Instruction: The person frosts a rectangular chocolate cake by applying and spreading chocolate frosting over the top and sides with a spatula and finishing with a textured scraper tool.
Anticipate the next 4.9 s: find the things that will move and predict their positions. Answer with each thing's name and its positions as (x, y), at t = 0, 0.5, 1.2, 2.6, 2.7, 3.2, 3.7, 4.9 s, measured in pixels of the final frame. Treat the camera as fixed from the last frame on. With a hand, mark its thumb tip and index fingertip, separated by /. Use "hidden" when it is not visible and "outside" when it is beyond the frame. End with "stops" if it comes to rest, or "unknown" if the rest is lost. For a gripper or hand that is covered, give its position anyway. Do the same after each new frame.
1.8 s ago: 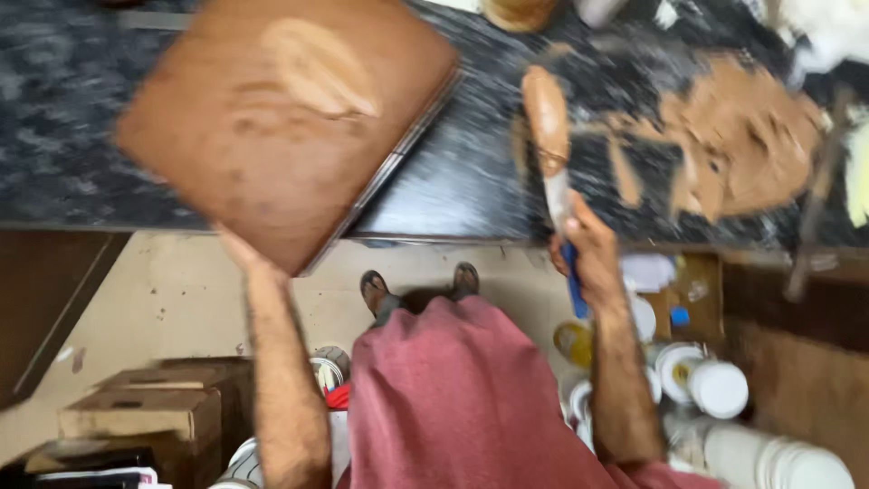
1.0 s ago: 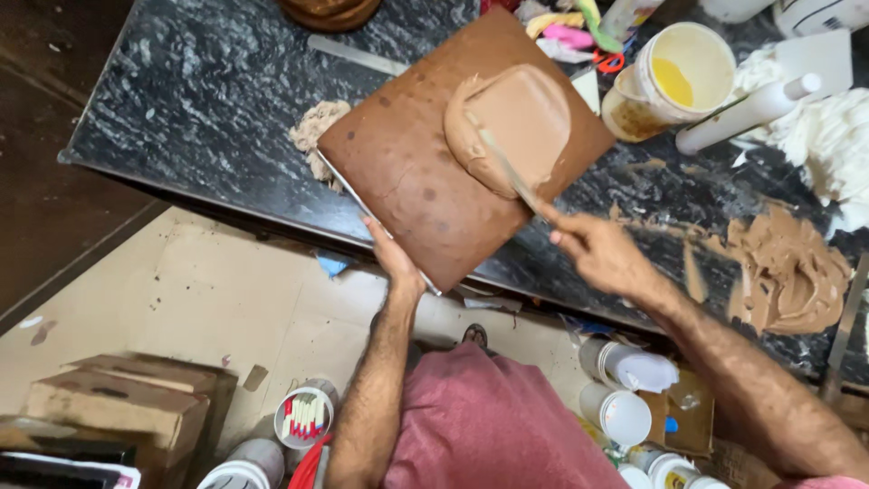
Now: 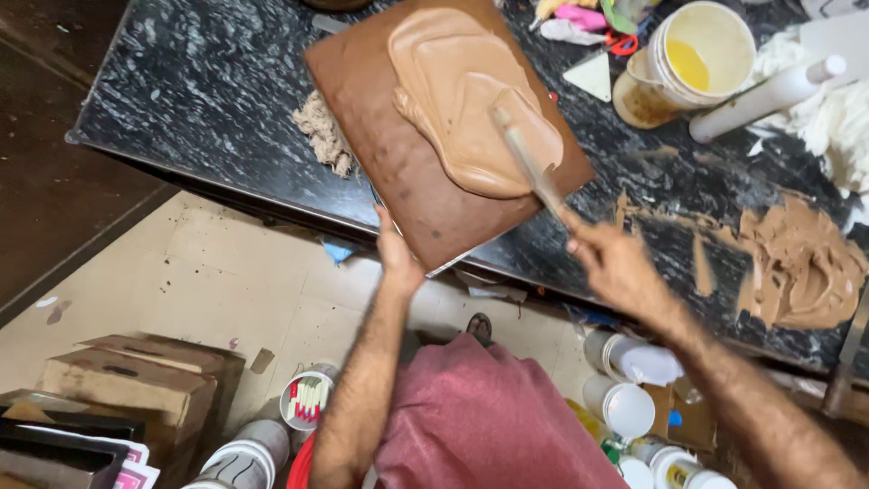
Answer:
rectangular chocolate cake on a board: (448, 122) (448, 142) (454, 153) (431, 157) (431, 157) (421, 162) (433, 153) (456, 140)
blue-handled icing spatula: (550, 194) (616, 188) (514, 229) (580, 203) (537, 249) (606, 197) (537, 220) (578, 188)
left hand: (372, 206)/(409, 193) (306, 243)/(363, 219) (368, 232)/(401, 206) (397, 264)/(430, 234) (400, 265)/(434, 237) (331, 291)/(370, 271) (344, 245)/(368, 218) (364, 240)/(397, 212)
right hand: (567, 243)/(557, 214) (622, 230)/(622, 199) (545, 275)/(530, 238) (603, 250)/(591, 215) (578, 285)/(560, 251) (642, 252)/(628, 218) (565, 262)/(548, 233) (599, 237)/(588, 203)

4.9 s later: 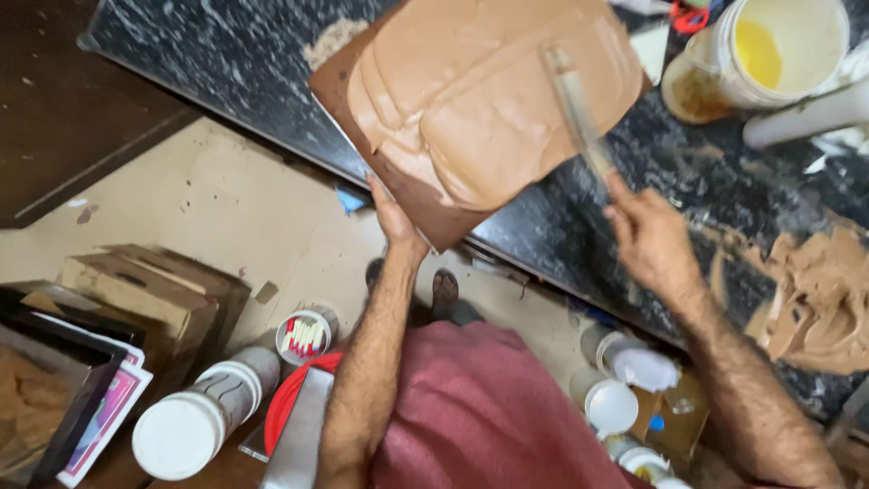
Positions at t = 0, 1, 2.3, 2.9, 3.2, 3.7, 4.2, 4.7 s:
rectangular chocolate cake on a board: (481, 88) (494, 87) (450, 85) (470, 95) (488, 79) (468, 95) (459, 85) (488, 95)
blue-handled icing spatula: (597, 156) (584, 228) (608, 185) (548, 193) (617, 161) (655, 151) (545, 178) (480, 220)
left hand: (368, 179)/(407, 158) (395, 134)/(437, 136) (410, 198)/(455, 197) (350, 136)/(395, 128) (370, 128)/(409, 123) (354, 148)/(393, 131) (344, 142)/(385, 126) (370, 143)/(404, 132)
right hand: (610, 213)/(605, 174) (580, 280)/(594, 246) (602, 242)/(588, 204) (567, 239)/(568, 206) (614, 206)/(623, 171) (645, 196)/(659, 165) (543, 225)/(537, 186) (499, 264)/(496, 227)

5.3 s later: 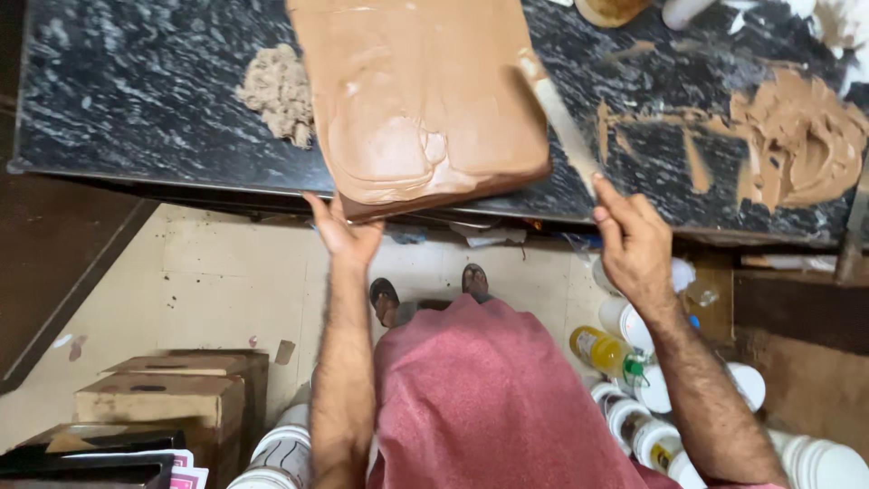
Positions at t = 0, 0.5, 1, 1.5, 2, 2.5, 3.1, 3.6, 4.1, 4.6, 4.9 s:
rectangular chocolate cake on a board: (422, 84) (426, 65) (411, 84) (404, 66) (403, 60) (405, 56) (416, 58) (403, 64) (398, 54) (400, 54) (414, 64)
blue-handled icing spatula: (581, 160) (507, 197) (484, 187) (587, 114) (516, 135) (532, 83) (579, 97) (474, 210) (567, 143) (550, 155) (578, 157)
left hand: (300, 195)/(348, 164) (363, 165)/(396, 142) (364, 181)/(396, 154) (364, 210)/(406, 198) (298, 156)/(328, 129) (300, 156)/(329, 127) (316, 154)/(344, 126) (337, 177)/(366, 150) (296, 186)/(352, 165) (355, 202)/(410, 185) (242, 223)/(302, 182)
right hand: (602, 207)/(602, 176) (520, 235)/(513, 198) (509, 237)/(501, 200) (594, 165)/(601, 129) (544, 181)/(542, 148) (547, 124)/(546, 90) (592, 139)/(593, 108) (499, 253)/(488, 220) (580, 194)/(581, 160) (567, 208)/(566, 177) (592, 205)/(593, 172)

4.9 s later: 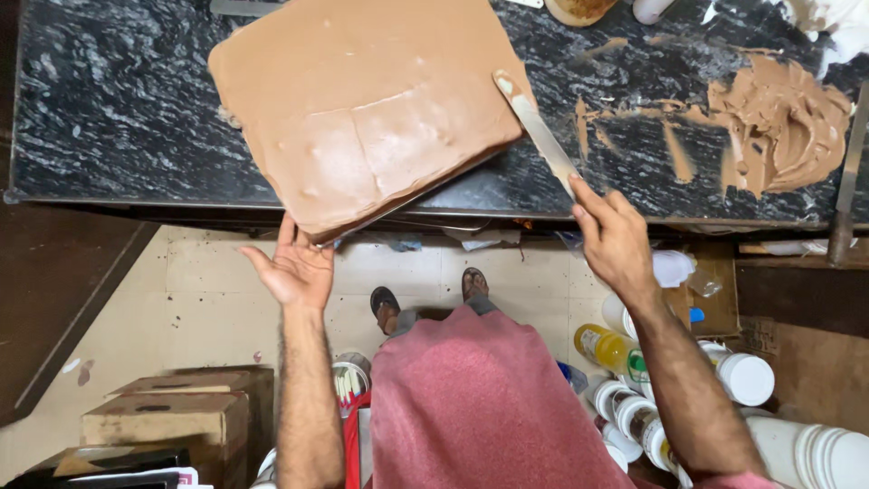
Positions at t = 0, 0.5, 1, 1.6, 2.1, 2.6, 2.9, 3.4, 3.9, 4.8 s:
rectangular chocolate cake on a board: (373, 95) (380, 90) (362, 94) (412, 45) (443, 42) (414, 25) (414, 25) (414, 25) (414, 25) (402, 13)
blue-handled icing spatula: (558, 163) (424, 241) (537, 170) (644, 150) (711, 167) (654, 170) (692, 174) (654, 187) (643, 163) (634, 198)
left hand: (236, 256)/(293, 208) (340, 257)/(371, 229) (277, 263)/(338, 231) (305, 229)/(351, 205) (288, 242)/(326, 215) (275, 177)/(245, 183) (301, 146)/(272, 137) (302, 143)/(253, 124) (274, 117)/(226, 102) (321, 208)/(340, 185)
right hand: (577, 209)/(575, 176) (466, 278)/(451, 239) (554, 225)/(554, 191) (644, 211)/(658, 176) (696, 183)/(743, 155) (642, 228)/(659, 193) (679, 226)/(693, 191) (647, 224)/(669, 202) (619, 210)/(633, 189) (625, 236)/(645, 219)

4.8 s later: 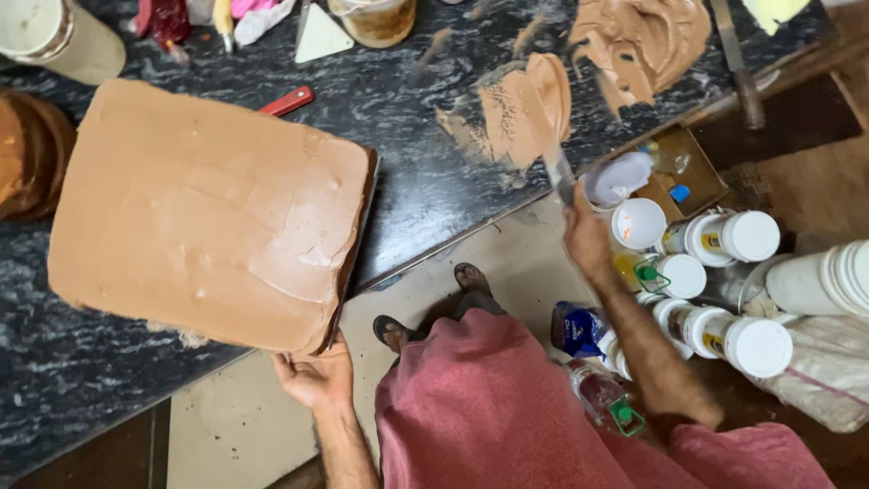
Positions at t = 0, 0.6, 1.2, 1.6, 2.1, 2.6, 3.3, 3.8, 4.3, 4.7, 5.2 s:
rectangular chocolate cake on a board: (215, 215) (200, 216) (232, 232) (341, 255) (346, 264) (231, 294) (321, 178) (335, 171) (315, 155) (312, 163) (283, 218)
blue-handled icing spatula: (558, 170) (464, 193) (519, 176) (554, 205) (643, 202) (608, 152) (143, 178) (203, 223) (213, 256) (139, 206) (416, 304)
left hand: (274, 348)/(281, 314) (264, 348)/(275, 314) (272, 379)/(276, 362) (278, 413)/(284, 402) (280, 407)/(286, 398) (325, 356)/(321, 342) (353, 309)/(372, 314) (355, 302)/(375, 308) (345, 294)/(363, 297) (344, 299)/(362, 298) (325, 309)/(339, 302)
right hand: (568, 209)/(577, 184) (488, 233)/(491, 207) (545, 221)/(538, 193) (589, 242)/(581, 244) (672, 223)/(658, 202) (649, 201)/(611, 168) (134, 169)/(137, 170) (133, 200)/(128, 186) (227, 280)/(219, 257) (190, 235)/(192, 215) (446, 307)/(409, 290)

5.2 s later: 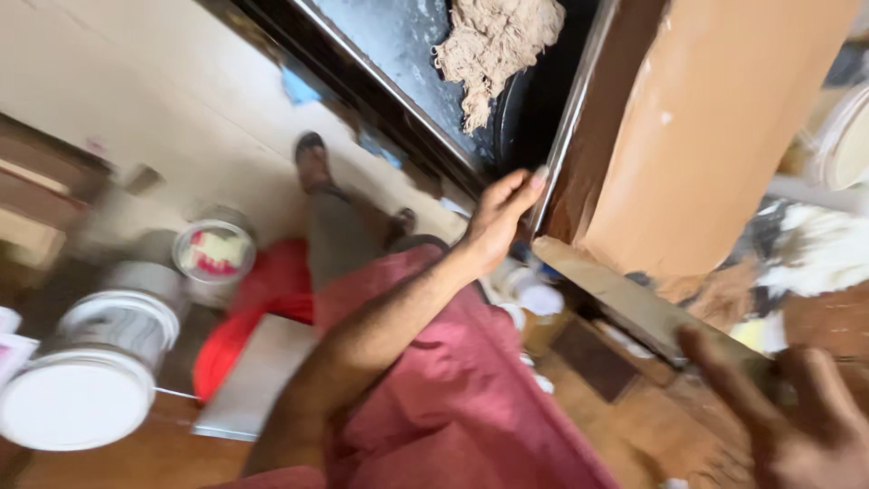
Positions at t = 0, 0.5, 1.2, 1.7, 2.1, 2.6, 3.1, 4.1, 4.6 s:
rectangular chocolate cake on a board: (699, 115) (582, 69) (545, 36) (590, 122) (698, 131) (681, 107) (676, 108) (662, 120) (658, 172)
blue-handled icing spatula: (686, 333) (704, 338) (685, 329) (691, 341) (803, 242) (695, 213) (703, 214) (726, 178) (683, 277)
left hand: (540, 178)/(549, 191) (448, 181)/(464, 153) (405, 135)/(421, 130) (436, 183)/(458, 177) (522, 199)/(539, 188) (544, 201)/(548, 207) (551, 198)/(559, 206) (555, 182)/(566, 187) (548, 160)/(556, 178)
right hand: (750, 391)/(722, 332) (687, 354)/(704, 341) (668, 344)/(681, 327) (691, 368)/(690, 341) outside/(862, 245) (743, 241)/(708, 207) (762, 243)/(717, 214) (766, 252)/(730, 211) (726, 314)/(709, 273)

